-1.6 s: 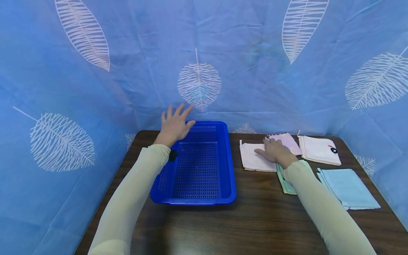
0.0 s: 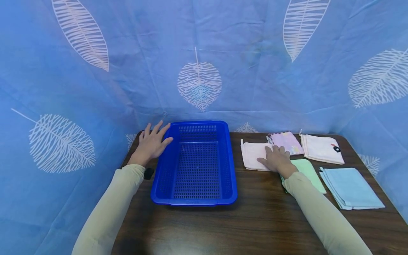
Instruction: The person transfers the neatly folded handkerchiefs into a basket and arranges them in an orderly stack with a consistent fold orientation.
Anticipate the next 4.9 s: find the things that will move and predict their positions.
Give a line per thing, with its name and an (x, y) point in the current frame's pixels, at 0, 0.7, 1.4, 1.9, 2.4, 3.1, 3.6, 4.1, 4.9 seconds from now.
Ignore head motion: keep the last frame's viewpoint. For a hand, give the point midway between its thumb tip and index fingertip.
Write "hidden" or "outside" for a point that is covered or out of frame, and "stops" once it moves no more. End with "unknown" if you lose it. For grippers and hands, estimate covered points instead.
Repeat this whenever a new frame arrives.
plain pale pink folded handkerchief: (259, 157) (259, 157) (259, 157) (258, 156) (257, 155) (257, 154) (256, 154) (258, 152) (260, 143)
right hand: (267, 152) (267, 153) (270, 152) (270, 150) (270, 152) (270, 149) (272, 149) (271, 148) (273, 139)

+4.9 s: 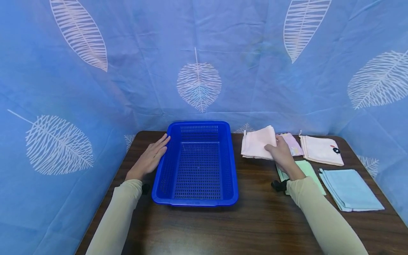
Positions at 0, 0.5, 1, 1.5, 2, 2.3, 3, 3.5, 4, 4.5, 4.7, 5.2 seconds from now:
plain pale pink folded handkerchief: (259, 144) (258, 137) (255, 130) (245, 127) (235, 124) (229, 123) (220, 122) (212, 124) (208, 126) (202, 128) (199, 131) (198, 135)
right hand: (273, 140) (273, 132) (269, 126) (259, 124) (248, 122) (243, 121) (234, 120) (225, 121) (220, 123) (215, 125) (213, 128) (210, 132)

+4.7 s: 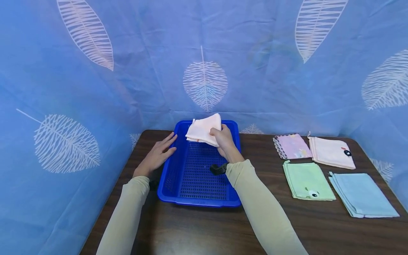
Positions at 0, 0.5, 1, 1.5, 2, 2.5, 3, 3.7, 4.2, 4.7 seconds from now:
plain pale pink folded handkerchief: (205, 131) (203, 134) (199, 139) (198, 143) (198, 147) (200, 150) (200, 151) stops
right hand: (219, 128) (215, 132) (212, 135) (211, 140) (210, 144) (215, 145) (217, 144) (214, 150) (213, 155) (211, 146)

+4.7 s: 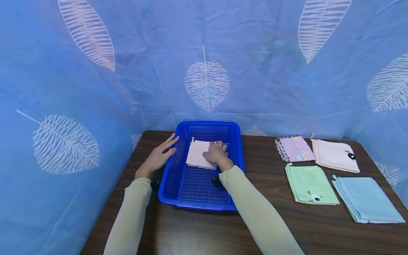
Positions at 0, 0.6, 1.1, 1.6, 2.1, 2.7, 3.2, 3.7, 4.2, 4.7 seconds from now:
right hand: (212, 148) (205, 145) (206, 139) (214, 134) (216, 128) (222, 125) (232, 125) unknown

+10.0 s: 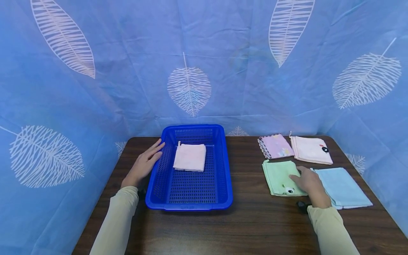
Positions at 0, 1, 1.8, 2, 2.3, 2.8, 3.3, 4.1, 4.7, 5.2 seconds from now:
green folded handkerchief with cartoon eye: (285, 178) (286, 176) (285, 176) (285, 175) (285, 173) (284, 168) (281, 164) (273, 155) (266, 150) (259, 147)
right hand: (301, 172) (303, 170) (301, 169) (301, 168) (301, 166) (297, 160) (295, 155) (287, 147) (280, 142) (273, 137)

